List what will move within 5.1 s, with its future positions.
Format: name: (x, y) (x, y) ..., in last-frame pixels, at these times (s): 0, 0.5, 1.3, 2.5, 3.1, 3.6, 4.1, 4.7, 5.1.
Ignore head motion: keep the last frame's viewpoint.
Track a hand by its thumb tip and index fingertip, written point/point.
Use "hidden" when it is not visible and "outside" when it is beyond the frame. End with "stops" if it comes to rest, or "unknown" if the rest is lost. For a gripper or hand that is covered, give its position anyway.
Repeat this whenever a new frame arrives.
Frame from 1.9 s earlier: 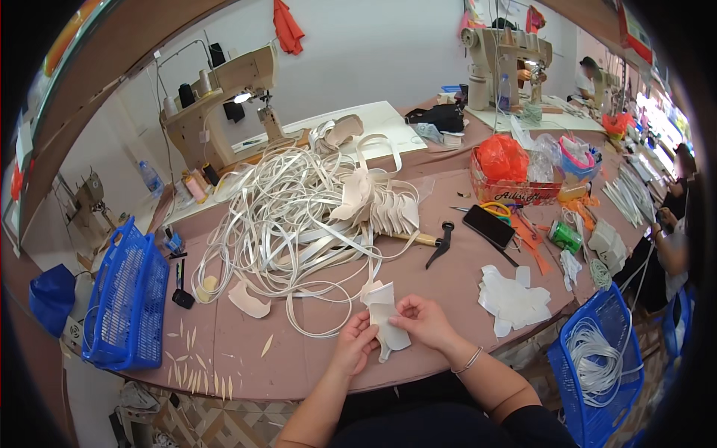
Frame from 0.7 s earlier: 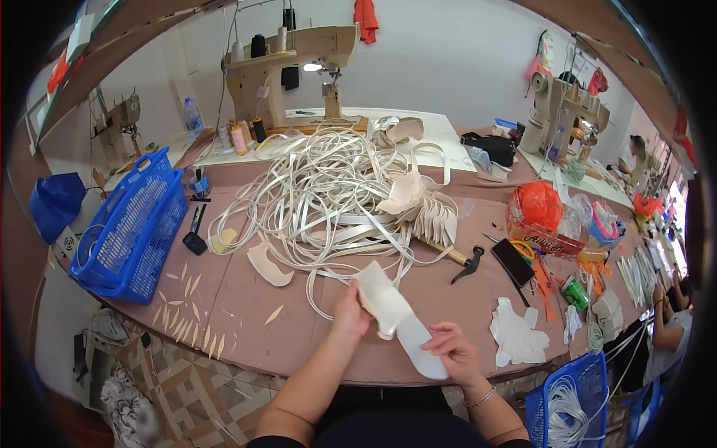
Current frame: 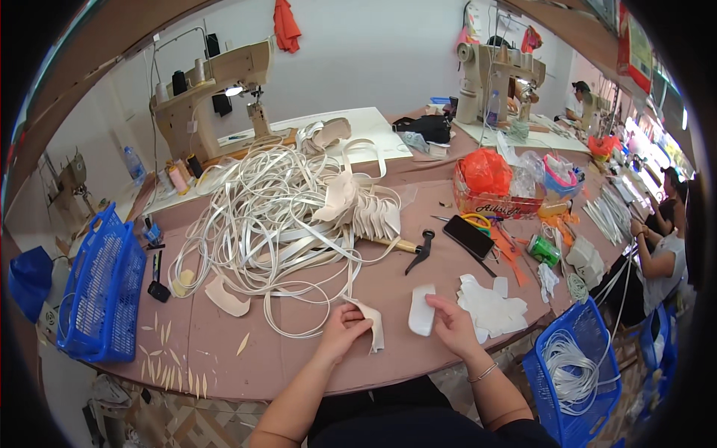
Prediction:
beige leather shoe heel piece: (370, 320) (362, 314) (357, 311) (358, 313) (358, 314) (354, 310) (352, 314) (357, 318) (360, 325)
white heel stiffener sheet: (421, 310) (429, 318) (378, 318) (379, 318) (378, 319) (367, 316) (365, 321) (368, 329) (369, 330)
left hand: (360, 315)/(358, 305) (351, 326)/(351, 308) (363, 332)/(359, 311) (363, 334)/(361, 313) (364, 335)/(361, 315) (366, 327)/(358, 313) stops
right hand: (430, 320)/(429, 304) (434, 322)/(432, 305) (384, 322)/(384, 313) (384, 321)/(384, 312) (382, 323)/(384, 313) (374, 330)/(376, 318) (375, 329)/(378, 319) (372, 330)/(379, 303) (373, 327)/(377, 307)

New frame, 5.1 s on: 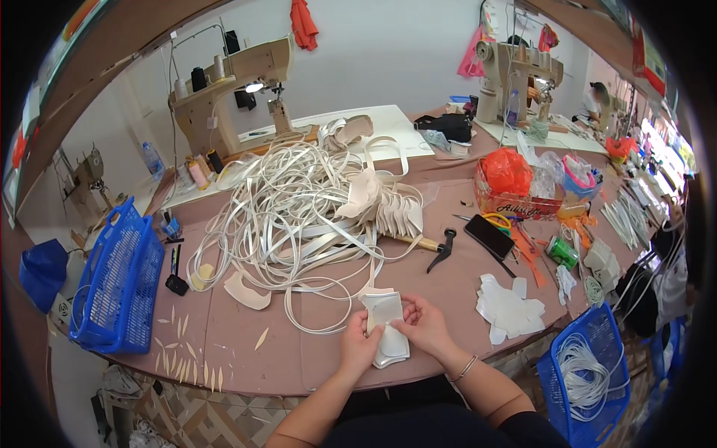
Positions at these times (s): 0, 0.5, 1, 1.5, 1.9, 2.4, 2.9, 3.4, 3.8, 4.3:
beige leather shoe heel piece: (381, 323) (375, 325) (374, 317) (377, 308) (380, 311) (389, 315) (382, 313) (396, 276) (374, 299) (377, 291)
white heel stiffener sheet: (389, 327) (381, 331) (380, 323) (383, 314) (387, 313) (398, 319) (392, 314) (413, 277) (399, 296) (399, 288)
left hand: (382, 325)/(376, 313) (381, 324)/(373, 309) (378, 322)/(376, 310) (382, 321)/(381, 311) (392, 326)/(391, 315) (399, 332)/(397, 324) (395, 328)/(395, 320) (377, 308)/(366, 284) (371, 299)/(376, 287) (385, 305)/(373, 290)
right hand: (393, 324)/(398, 304) (389, 322)/(390, 319) (386, 314)/(389, 310) (389, 307)/(390, 305) (388, 312)/(386, 306) (398, 296)/(392, 290) (414, 286)/(413, 276) (402, 296)/(404, 293) (409, 282)/(406, 290) (407, 283)/(404, 289)

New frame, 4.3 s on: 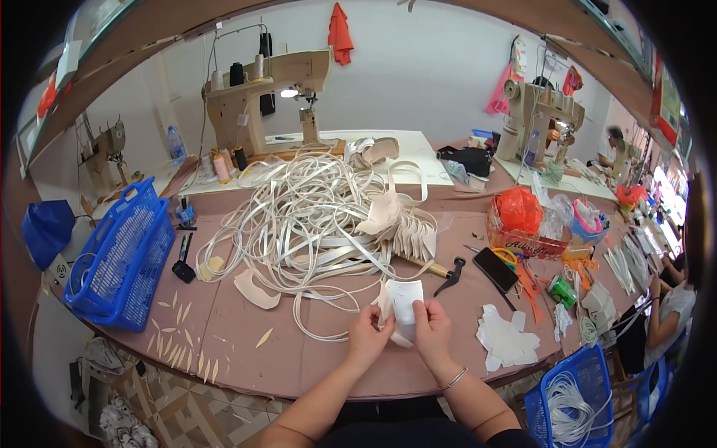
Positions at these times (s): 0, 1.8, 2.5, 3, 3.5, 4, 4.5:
beige leather shoe heel piece: (385, 307) (408, 312) (402, 318) (400, 320) (400, 319) (398, 315) (399, 313)
white heel stiffener sheet: (407, 307) (419, 298) hidden hidden hidden hidden hidden
left hand: (390, 322)/(381, 306) (397, 325)/(407, 287) (398, 346)/(395, 301) (386, 331)/(393, 306) (389, 332)/(385, 320) (387, 330)/(386, 323) (382, 330)/(385, 323)
right hand: (416, 302)/(413, 308) (419, 328)/(413, 311) (404, 320)/(408, 319) (403, 317)/(400, 316) (398, 317)/(404, 318) (398, 317)/(402, 313) (401, 315)/(406, 312)

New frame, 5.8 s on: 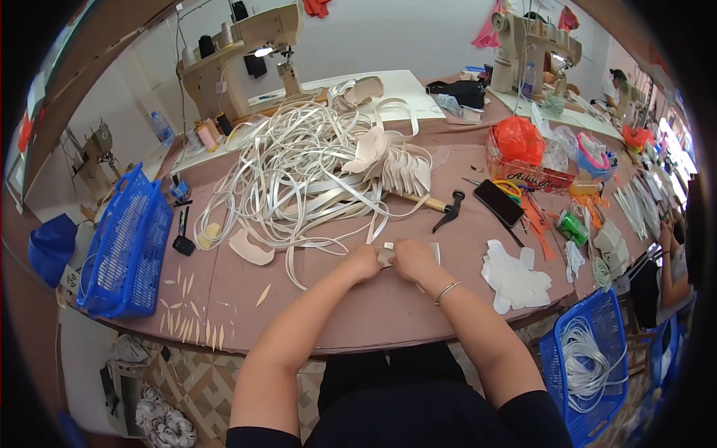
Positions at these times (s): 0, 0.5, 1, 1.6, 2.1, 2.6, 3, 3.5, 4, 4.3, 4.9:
beige leather shoe heel piece: (389, 256) (388, 255) (388, 255) (378, 255) (376, 262) (379, 260) (378, 261) (375, 262) (374, 259) (380, 259) (380, 252)
left hand: (382, 266)/(374, 266) (377, 267)/(376, 272) (375, 266)/(377, 269) (381, 284)/(381, 267) (370, 288)/(363, 274) (372, 275)/(364, 261) (368, 277)/(365, 275) (366, 272)/(361, 265) (384, 292)/(380, 273) (389, 296)/(380, 273) (386, 288)/(383, 266)
right hand: (392, 259)/(399, 254) (388, 262)/(397, 252) (391, 262)/(396, 254) (381, 265)/(383, 251) (379, 269)/(380, 255) (380, 270)/(384, 259) (382, 271)/(386, 261) (381, 268)/(383, 257) (378, 269)/(376, 258) (390, 268)/(386, 255) (387, 260)/(391, 253)

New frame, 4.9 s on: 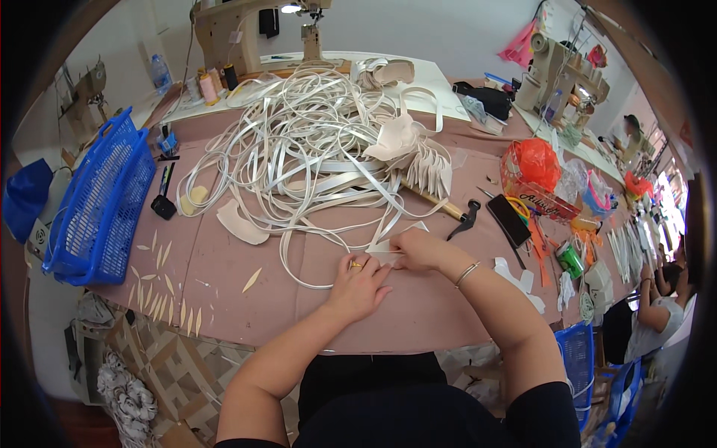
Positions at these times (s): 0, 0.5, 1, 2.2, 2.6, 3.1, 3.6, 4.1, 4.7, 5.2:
beige leather shoe heel piece: (388, 251) (384, 251) (388, 253) (395, 250) (396, 252) (398, 252) (400, 252) (402, 248) (407, 251) (414, 249)
left hand: (390, 291)/(389, 267) (387, 289)/(388, 265) (395, 289)/(392, 266) (407, 290)/(401, 267) (410, 291)/(406, 265) (416, 293)/(410, 266) (420, 289)/(411, 264) (428, 290)/(415, 263) (429, 290)/(417, 265) (433, 289)/(422, 264)
right hand: (394, 261)/(398, 253) (393, 256)/(394, 247) (403, 265)/(404, 251) (415, 261)/(414, 249) (412, 252)/(414, 245) (410, 253)/(412, 246) (419, 257)/(420, 250) (420, 253)/(423, 246) (435, 275)/(436, 267) (438, 262)/(447, 260)

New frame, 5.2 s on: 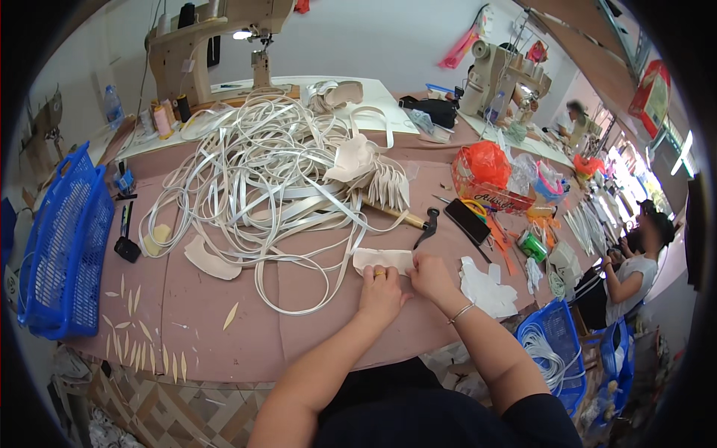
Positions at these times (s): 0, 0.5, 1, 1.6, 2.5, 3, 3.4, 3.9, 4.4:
beige leather shoe heel piece: (383, 261) (384, 262) (385, 259) (384, 264) (383, 261) (393, 251) (395, 254) (399, 261) (386, 263)
left hand: (408, 295)/(393, 274) (410, 294)/(397, 276) (416, 294)/(401, 273) (417, 297)/(404, 271) (401, 292)/(399, 269) (395, 273)/(390, 250) (399, 281)/(392, 255) (411, 293)/(403, 267) (395, 284)/(387, 263)
right hand: (409, 269)/(416, 266) (410, 265)/(416, 261) (415, 265)/(419, 265) (412, 269)/(418, 264) (414, 283)/(413, 267) (408, 269)/(395, 260) (411, 267)/(398, 263) (406, 250)/(396, 256) (403, 263)/(398, 272)

